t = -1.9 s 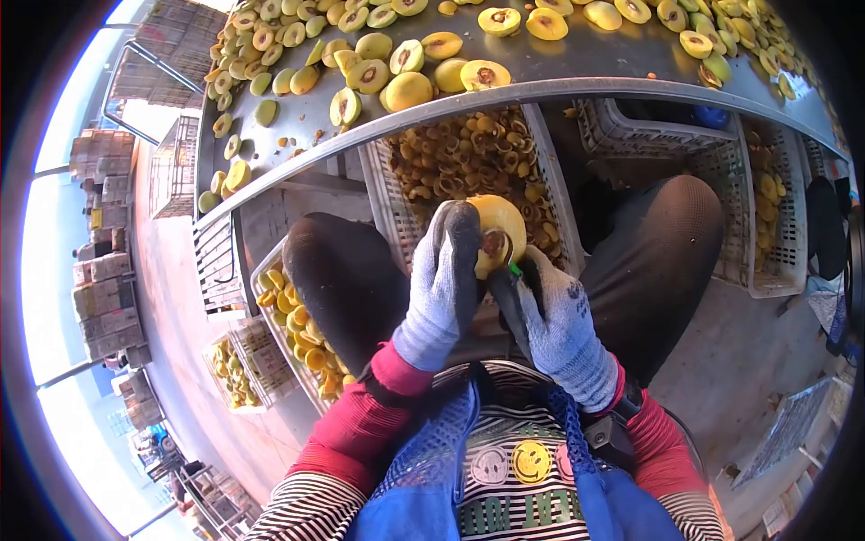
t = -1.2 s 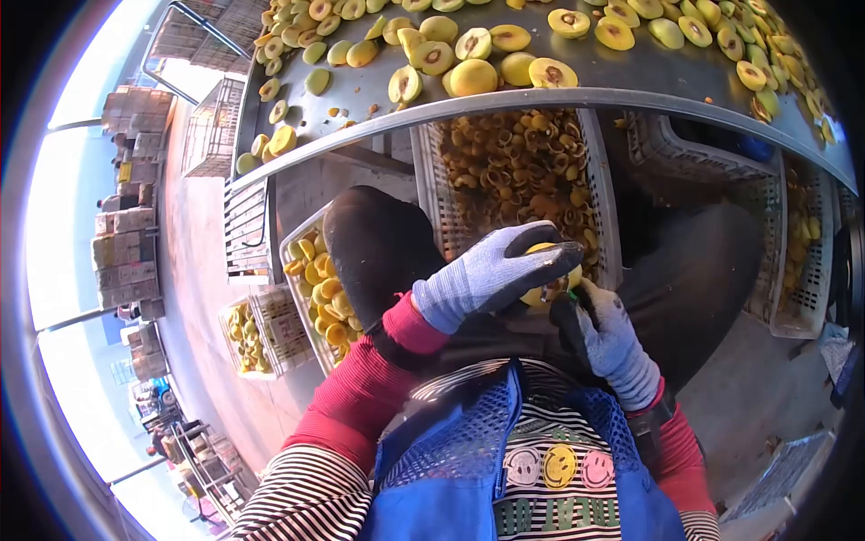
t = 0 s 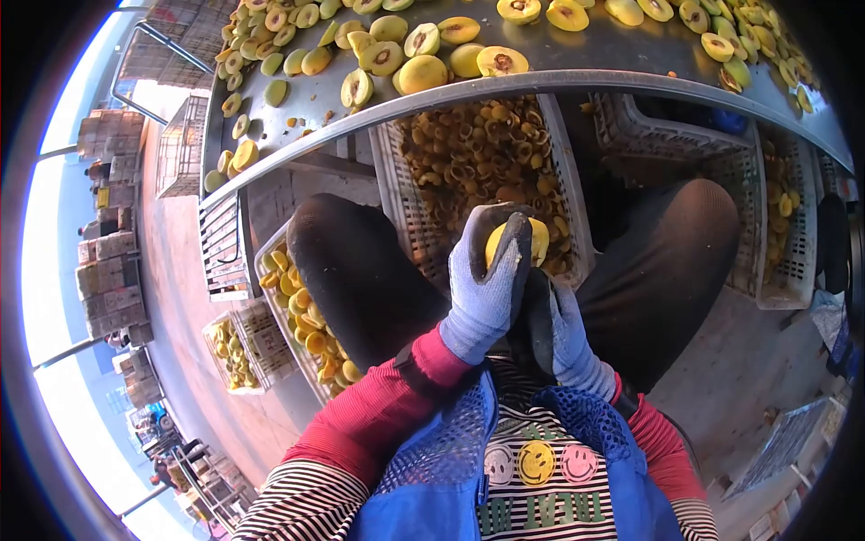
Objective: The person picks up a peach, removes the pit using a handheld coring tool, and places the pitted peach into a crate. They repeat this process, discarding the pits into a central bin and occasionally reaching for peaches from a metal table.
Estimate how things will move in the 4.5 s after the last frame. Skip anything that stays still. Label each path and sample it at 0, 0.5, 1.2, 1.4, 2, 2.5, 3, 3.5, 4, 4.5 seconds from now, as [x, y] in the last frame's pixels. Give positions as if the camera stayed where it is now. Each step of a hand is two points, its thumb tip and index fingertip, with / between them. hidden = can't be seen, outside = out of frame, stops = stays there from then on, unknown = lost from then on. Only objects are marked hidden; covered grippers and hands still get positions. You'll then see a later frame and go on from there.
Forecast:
green-handled metal coring tool: hidden hidden hidden [542, 273] [518, 273] [473, 252] [454, 163] [469, 225] [483, 234] [498, 244]
yellow peach half: [519, 243] [518, 243] [531, 254] [533, 256] [431, 248] hidden hidden hidden hidden hidden
pale green peach half: [357, 89] [357, 89] [357, 89] [357, 89] [357, 89] [357, 89] [421, 141] [447, 194] [494, 247] [435, 263]
left hand: [525, 227]/[520, 214] [523, 235]/[511, 211] [546, 247]/[539, 223] [549, 242]/[552, 230] [392, 232]/[409, 231] [340, 108]/[321, 96] [424, 133]/[411, 111] [412, 178]/[423, 168] [474, 234]/[481, 210] [406, 244]/[425, 238]
right hand: [522, 299]/[522, 273] [532, 294]/[531, 262] [536, 285]/[515, 317] [554, 277]/[530, 334] [540, 263]/[520, 300] [480, 262]/[462, 276] [472, 172]/[448, 187] [463, 245]/[461, 227] [491, 307]/[481, 290] [519, 249]/[512, 283]

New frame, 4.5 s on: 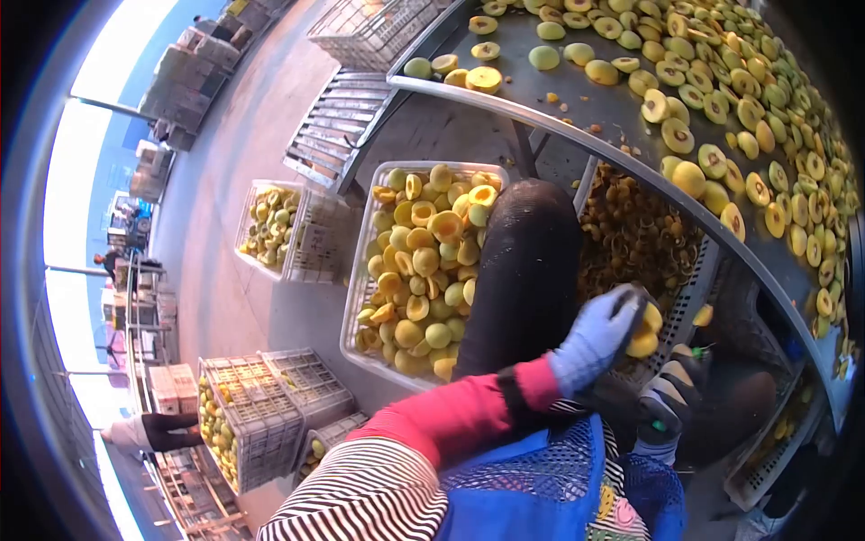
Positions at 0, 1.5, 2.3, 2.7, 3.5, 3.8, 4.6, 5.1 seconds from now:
green-handled metal coring tool: [699, 353] [646, 322] [708, 305] [725, 297] [691, 349] [698, 346] [668, 372] [678, 352]
large yellow peach half: [688, 180] [688, 180] [723, 233] [693, 293] [695, 328] [697, 334] [670, 343] [627, 307]
left hand: [636, 301]/[641, 305] [420, 279]/[405, 265] [729, 255]/[739, 208] [704, 273]/[696, 265] [708, 310]/[704, 304] [722, 316]/[713, 316] [698, 340]/[688, 342] [628, 263]/[645, 282]
right hand: [703, 363]/[697, 383] [652, 328]/[630, 328] [708, 313]/[683, 306] [713, 308]/[703, 298] [673, 372]/[691, 355] [698, 358]/[672, 362] [676, 368]/[668, 402] [684, 355]/[667, 368]

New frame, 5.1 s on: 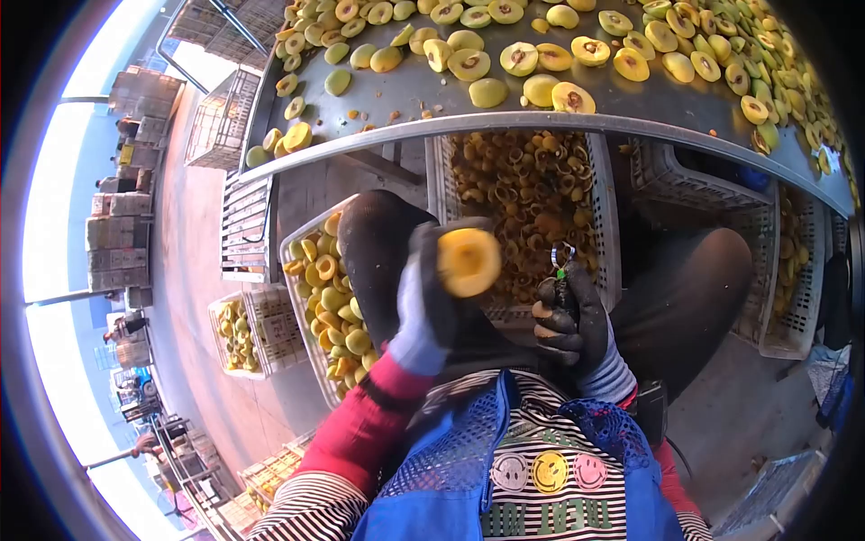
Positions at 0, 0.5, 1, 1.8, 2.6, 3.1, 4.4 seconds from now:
green-handled metal coring tool: [561, 270] [570, 244] [578, 226] [559, 246] [567, 276] [583, 283] [537, 264]
yellow-green peach half: [488, 93] [488, 93] [496, 90] [543, 229] [558, 253] [582, 266] hidden
left hand: [421, 228]/[471, 228] [334, 205]/[322, 205] [512, 91]/[481, 78] [530, 192]/[553, 194] [555, 235]/[563, 224] [592, 242]/[595, 239] [411, 98]/[399, 84]
right hand: [576, 268]/[551, 296] [559, 250]/[546, 267] [574, 233]/[554, 251] [554, 269]/[563, 234] [549, 314]/[565, 276] [588, 296]/[565, 337] [550, 260]/[536, 291]

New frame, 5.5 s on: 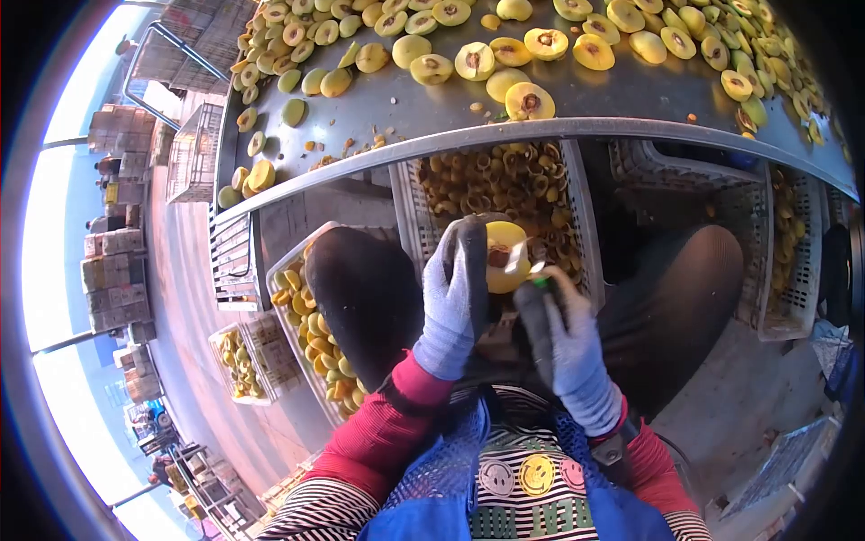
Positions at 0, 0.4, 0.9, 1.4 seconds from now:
green-handled metal coring tool: [537, 277] [529, 303] [535, 294] hidden
yellow-green peach half: [503, 257] [513, 276] [519, 278] [521, 291]
left hand: [476, 223]/[498, 227] [491, 253]/[506, 243] [531, 258]/[538, 249] [527, 287]/[528, 256]
right hand: [529, 298]/[535, 277] [516, 331]/[534, 288] [530, 323]/[515, 328] [541, 310]/[530, 359]

